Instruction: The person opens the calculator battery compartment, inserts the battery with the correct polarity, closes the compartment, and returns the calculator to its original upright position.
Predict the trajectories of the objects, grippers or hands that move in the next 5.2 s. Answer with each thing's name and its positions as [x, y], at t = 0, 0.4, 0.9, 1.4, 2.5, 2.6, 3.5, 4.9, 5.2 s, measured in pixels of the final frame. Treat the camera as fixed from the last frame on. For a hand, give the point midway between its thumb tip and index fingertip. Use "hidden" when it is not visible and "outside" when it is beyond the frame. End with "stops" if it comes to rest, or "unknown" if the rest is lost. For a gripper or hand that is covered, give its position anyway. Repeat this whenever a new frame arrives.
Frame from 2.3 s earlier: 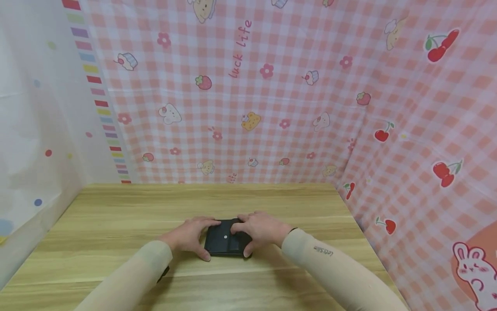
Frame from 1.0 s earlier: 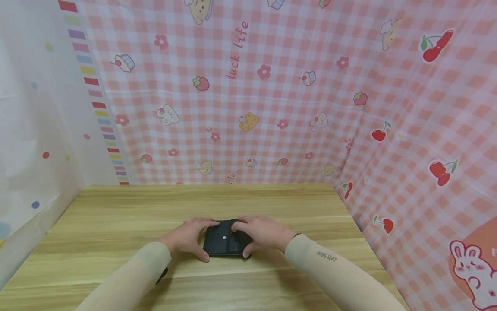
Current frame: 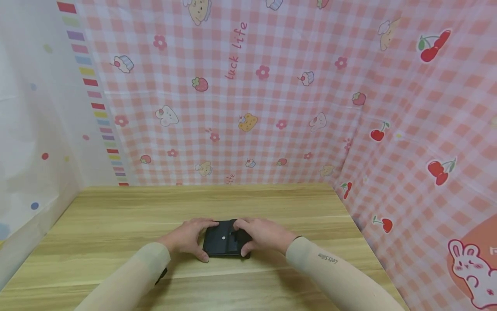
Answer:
black battery cover: [238, 234] [238, 234] [237, 234] [237, 234] [238, 234] [238, 234] [238, 234] [306, 196] [311, 197]
right hand: [237, 238] [235, 235] [235, 233] [236, 233] [236, 233] [237, 232] [236, 231] [297, 195] [304, 199]

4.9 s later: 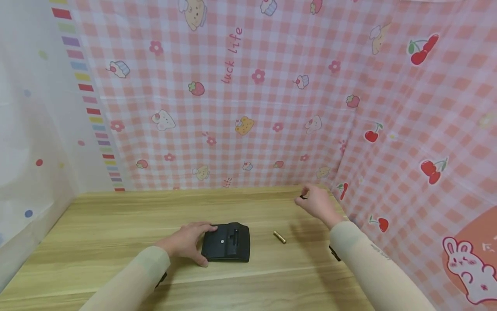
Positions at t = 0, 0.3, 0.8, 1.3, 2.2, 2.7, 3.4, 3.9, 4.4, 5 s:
black battery cover: [303, 197] [308, 199] hidden hidden hidden hidden hidden [303, 217] stops
right hand: [295, 196] [302, 201] [299, 208] [297, 210] [298, 211] [299, 211] [298, 212] [299, 219] [294, 224] [283, 230]

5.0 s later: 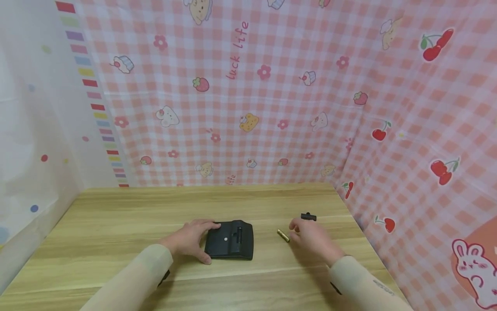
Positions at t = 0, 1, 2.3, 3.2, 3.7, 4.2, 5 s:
gold battery: [283, 236] [282, 232] [277, 223] [257, 222] [246, 226] [244, 227] [239, 234]
right hand: [287, 229] [279, 229] [271, 222] [255, 216] [245, 221] [242, 222] [237, 224]

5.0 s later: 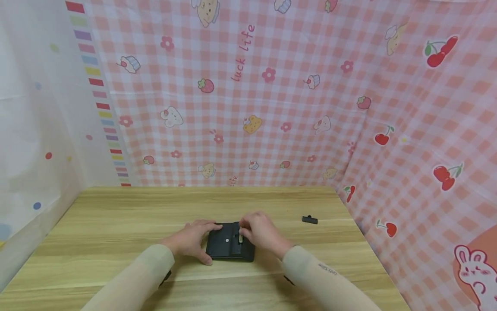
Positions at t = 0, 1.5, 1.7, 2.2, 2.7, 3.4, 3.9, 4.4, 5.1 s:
right hand: [239, 225] [239, 238] [238, 238] [239, 238] [238, 238] [237, 239] [238, 241] stops

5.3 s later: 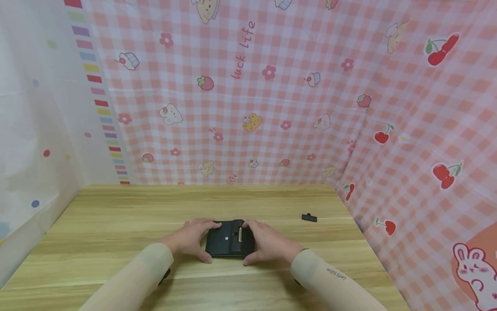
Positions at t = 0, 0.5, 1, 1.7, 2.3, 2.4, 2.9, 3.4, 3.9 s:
right hand: [242, 239] [242, 239] [242, 239] [249, 234] [263, 226] [265, 225] [282, 214] [295, 202] [308, 199]

